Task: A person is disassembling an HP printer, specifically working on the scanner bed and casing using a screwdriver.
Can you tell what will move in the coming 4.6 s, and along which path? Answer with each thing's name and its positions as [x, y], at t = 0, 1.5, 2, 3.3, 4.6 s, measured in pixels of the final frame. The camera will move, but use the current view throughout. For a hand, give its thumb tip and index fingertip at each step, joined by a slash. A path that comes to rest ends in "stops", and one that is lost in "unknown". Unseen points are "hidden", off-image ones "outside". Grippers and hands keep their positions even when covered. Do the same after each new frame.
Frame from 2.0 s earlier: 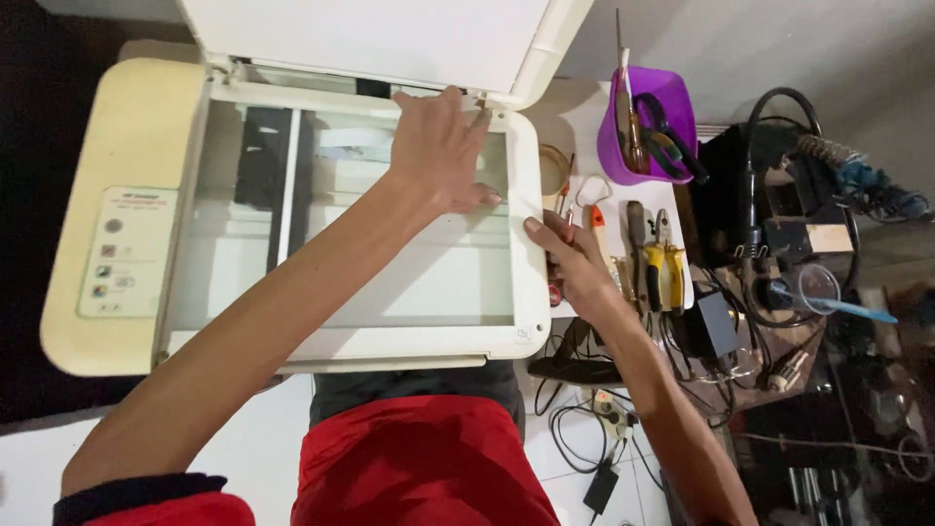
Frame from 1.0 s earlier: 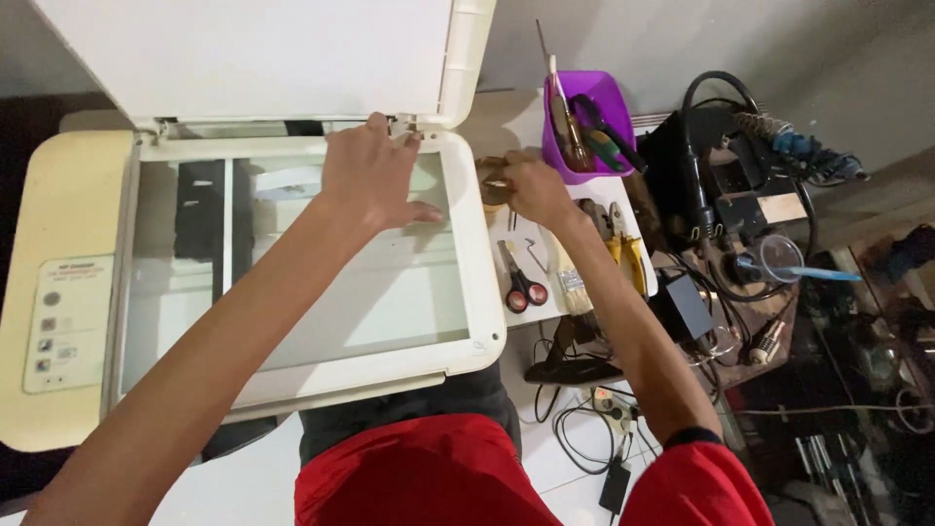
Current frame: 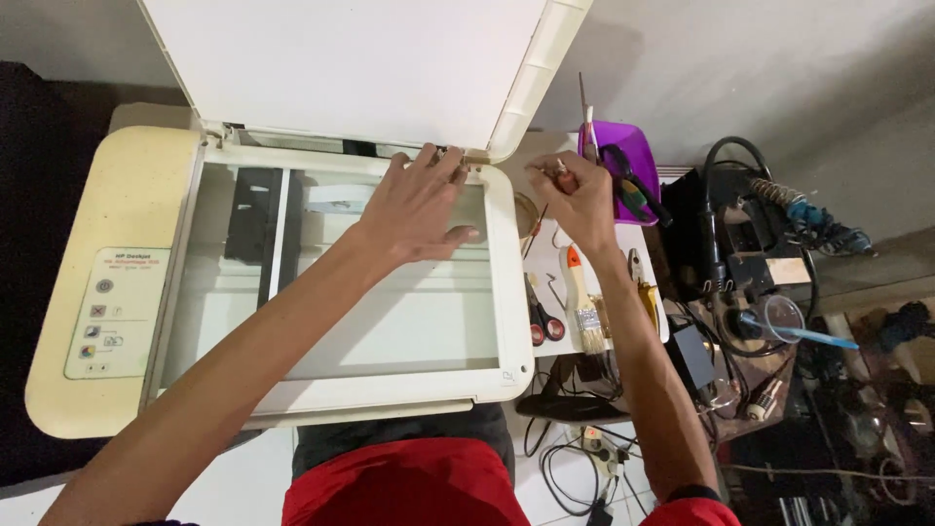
red and black screwdriver: [562, 178] [510, 165] [518, 139] [502, 142] [493, 138]
left hand: [468, 229]/[459, 179] [457, 182]/[450, 183] [466, 166]/[465, 165] [477, 158]/[466, 180] [476, 166]/[466, 180]
right hand: [532, 183]/[533, 170] [501, 178]/[497, 154] [495, 152]/[506, 127] [477, 145]/[495, 135] [470, 151]/[482, 128]

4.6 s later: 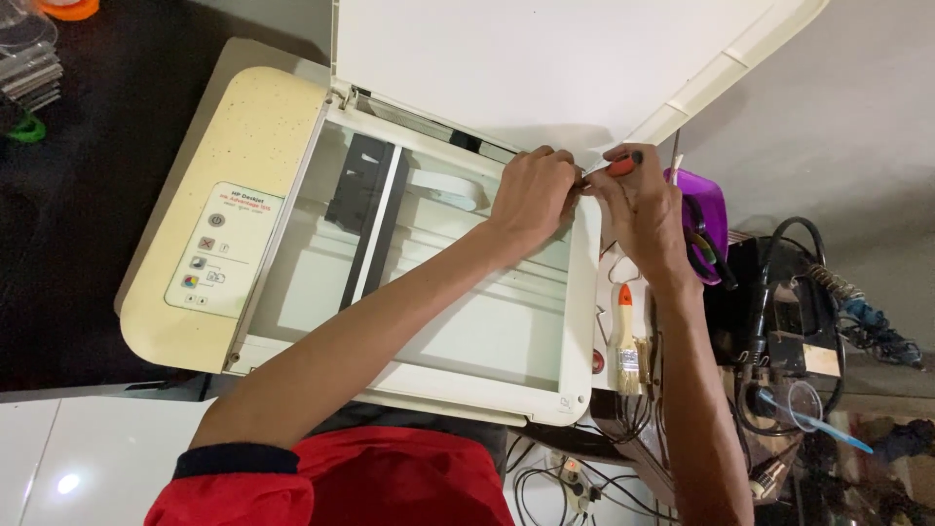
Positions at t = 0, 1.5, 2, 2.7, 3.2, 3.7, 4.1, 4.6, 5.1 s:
left hand: [574, 189]/[560, 200] [557, 190]/[554, 200] [554, 192]/[559, 198] [559, 193]/[560, 196] [553, 194]/[556, 196] [563, 189]/[557, 199] [575, 187]/[563, 192] stops
right hand: [587, 176]/[605, 158] [598, 169]/[626, 142] [596, 170]/[627, 141] [602, 173]/[633, 143] [598, 173]/[627, 144] [609, 174]/[637, 144] [585, 172]/[618, 140] [592, 171]/[614, 152] [599, 177]/[604, 148]

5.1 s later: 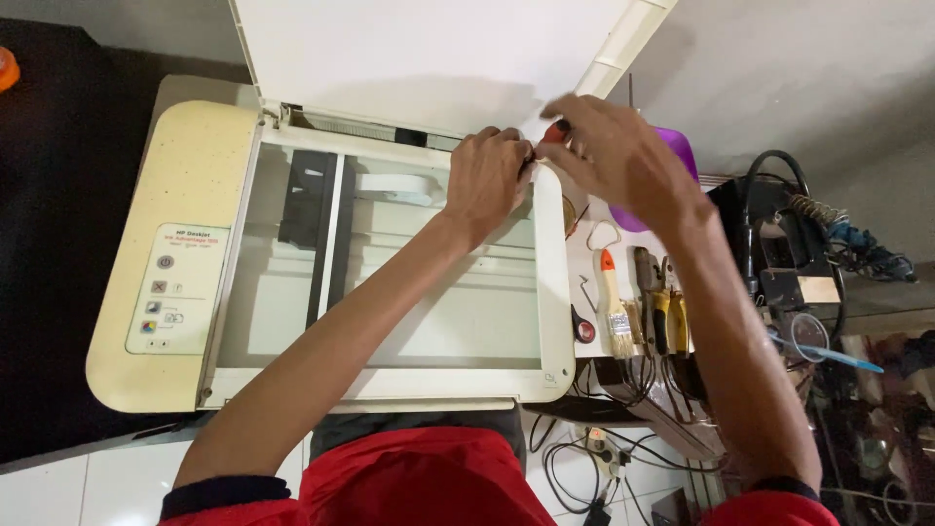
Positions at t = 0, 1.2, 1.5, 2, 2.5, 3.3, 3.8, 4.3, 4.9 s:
red and black screwdriver: [554, 136] [541, 152] [538, 152] [534, 153] [552, 138] hidden hidden hidden hidden
left hand: [531, 161]/[515, 173] [531, 155]/[518, 172] [524, 154]/[501, 177] [518, 160]/[509, 177] [516, 158]/[514, 178] [531, 155]/[514, 169] [525, 159]/[517, 169] [542, 166]/[515, 175] [518, 177]/[511, 173]
right hand: [541, 149]/[543, 118] [539, 138]/[563, 149] [552, 159]/[521, 118] [526, 136]/[564, 140] [531, 150]/[561, 129] [526, 135]/[582, 154] [571, 122]/[584, 150] [533, 142]/[571, 154] [538, 146]/[562, 150]

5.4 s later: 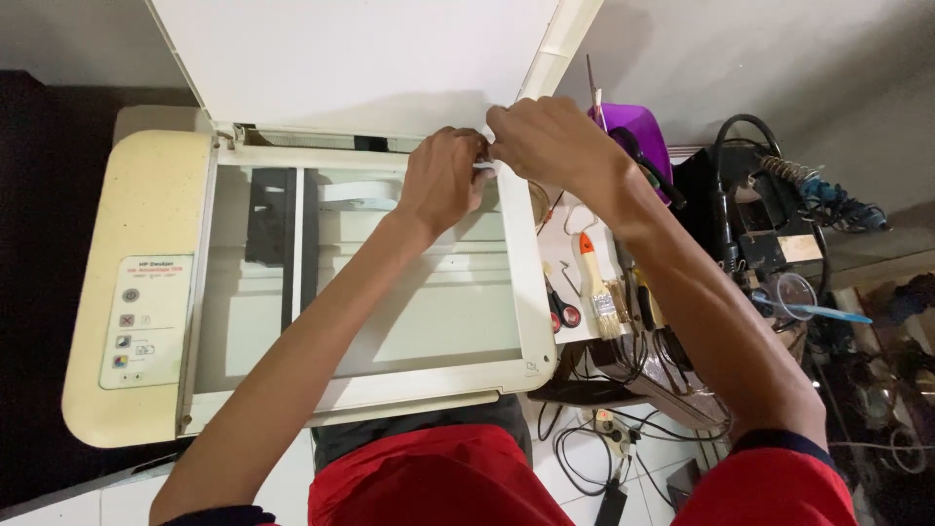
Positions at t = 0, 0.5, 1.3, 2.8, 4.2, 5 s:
red and black screwdriver: hidden [506, 141] hidden [557, 126] [591, 317] [596, 270]
left hand: [481, 171]/[473, 170] [524, 163]/[482, 154] [497, 153]/[469, 172] [488, 172]/[505, 161] [503, 277]/[551, 265] [525, 381]/[547, 368]
right hand: [504, 139]/[523, 141] [511, 141]/[518, 141] [523, 132]/[520, 137] [546, 138]/[559, 142] [557, 329]/[552, 300] [571, 261]/[568, 255]

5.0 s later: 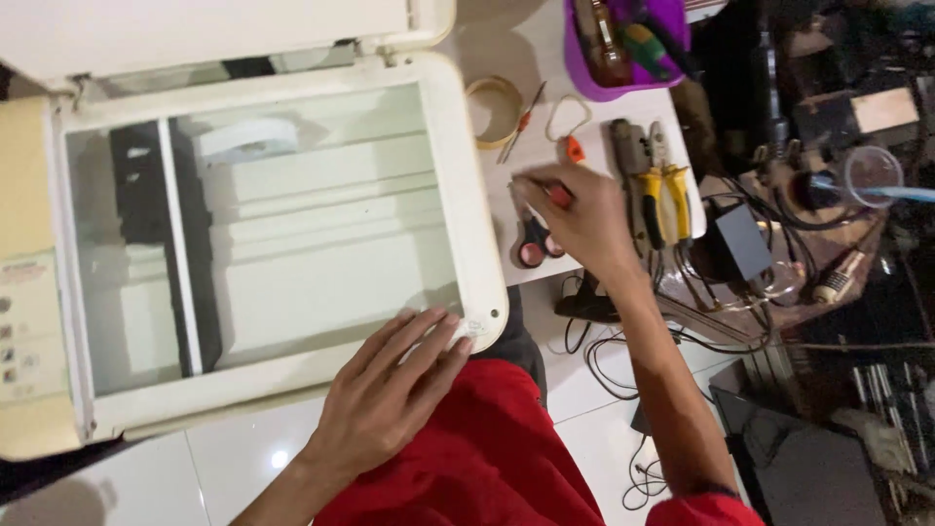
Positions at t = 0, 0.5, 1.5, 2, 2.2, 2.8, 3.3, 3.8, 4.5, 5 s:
red and black screwdriver: [555, 194] [510, 127] hidden hidden [639, 121] [592, 172] [596, 158] [601, 142] [288, 324] [192, 395]
cream HP printer: [241, 245] [241, 245] [241, 245] [241, 245] [241, 245] [241, 245] [249, 222] [286, 182] [300, 169] [296, 176]
thin orange precision screwdriver: [523, 121] [523, 121] [539, 130] [555, 124] [561, 121] [578, 114] [578, 114] hidden hidden hidden
left hand: [438, 358]/[465, 340] [439, 353]/[470, 341] [454, 332]/[482, 333] [447, 336]/[477, 332] [449, 333]/[480, 331] [448, 335]/[479, 333] [485, 290]/[502, 290] [499, 217]/[508, 204] [176, 401]/[137, 388] [140, 429]/[135, 399]
right hand: [520, 187]/[518, 178] [507, 123]/[481, 97] [526, 145]/[519, 141] [571, 115]/[566, 113] [617, 100]/[625, 94] [586, 165]/[571, 157] [569, 183]/[575, 172] [583, 136]/[584, 124] [278, 342]/[253, 323] [197, 388]/[159, 394]

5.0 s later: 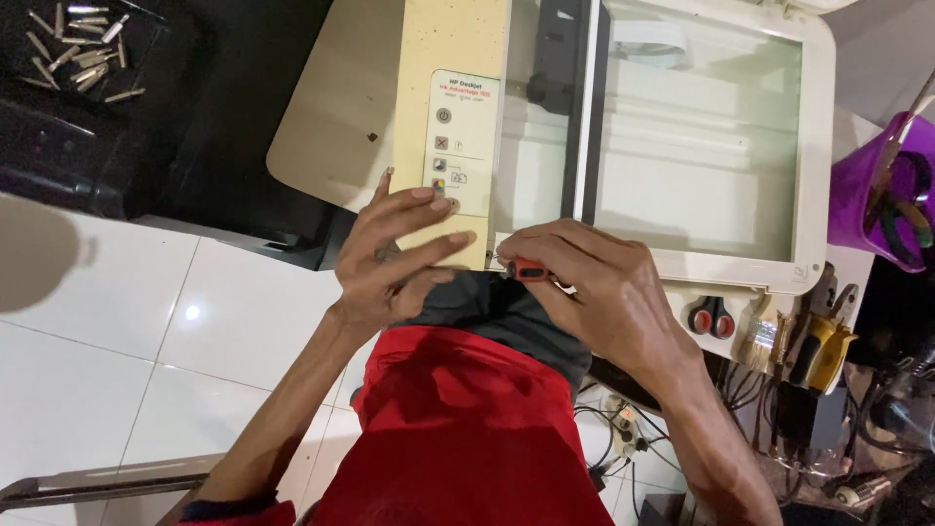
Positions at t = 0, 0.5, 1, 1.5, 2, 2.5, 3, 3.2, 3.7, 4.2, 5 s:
red and black screwdriver: [524, 270] [512, 273] [519, 270] [525, 264] [618, 207] [566, 239] [554, 233] [551, 236] [543, 260] [535, 248] [553, 255]
left hand: [448, 266]/[460, 238] [434, 252]/[420, 184] [434, 255]/[383, 150] [441, 247]/[388, 148] [446, 242]/[442, 179] [510, 258]/[518, 255] [507, 263]/[507, 258] [507, 262]/[506, 259] [481, 264]/[506, 262] [473, 252]/[493, 278] [478, 246]/[534, 240]
right hand: [525, 266]/[502, 251] [516, 268]/[497, 259] [511, 271]/[491, 255] [505, 268]/[495, 254] [598, 226]/[576, 210] [527, 254]/[539, 216] [517, 249]/[528, 218] [514, 255]/[528, 216] [524, 280]/[524, 229] [530, 272]/[532, 219] [537, 269]/[552, 231]

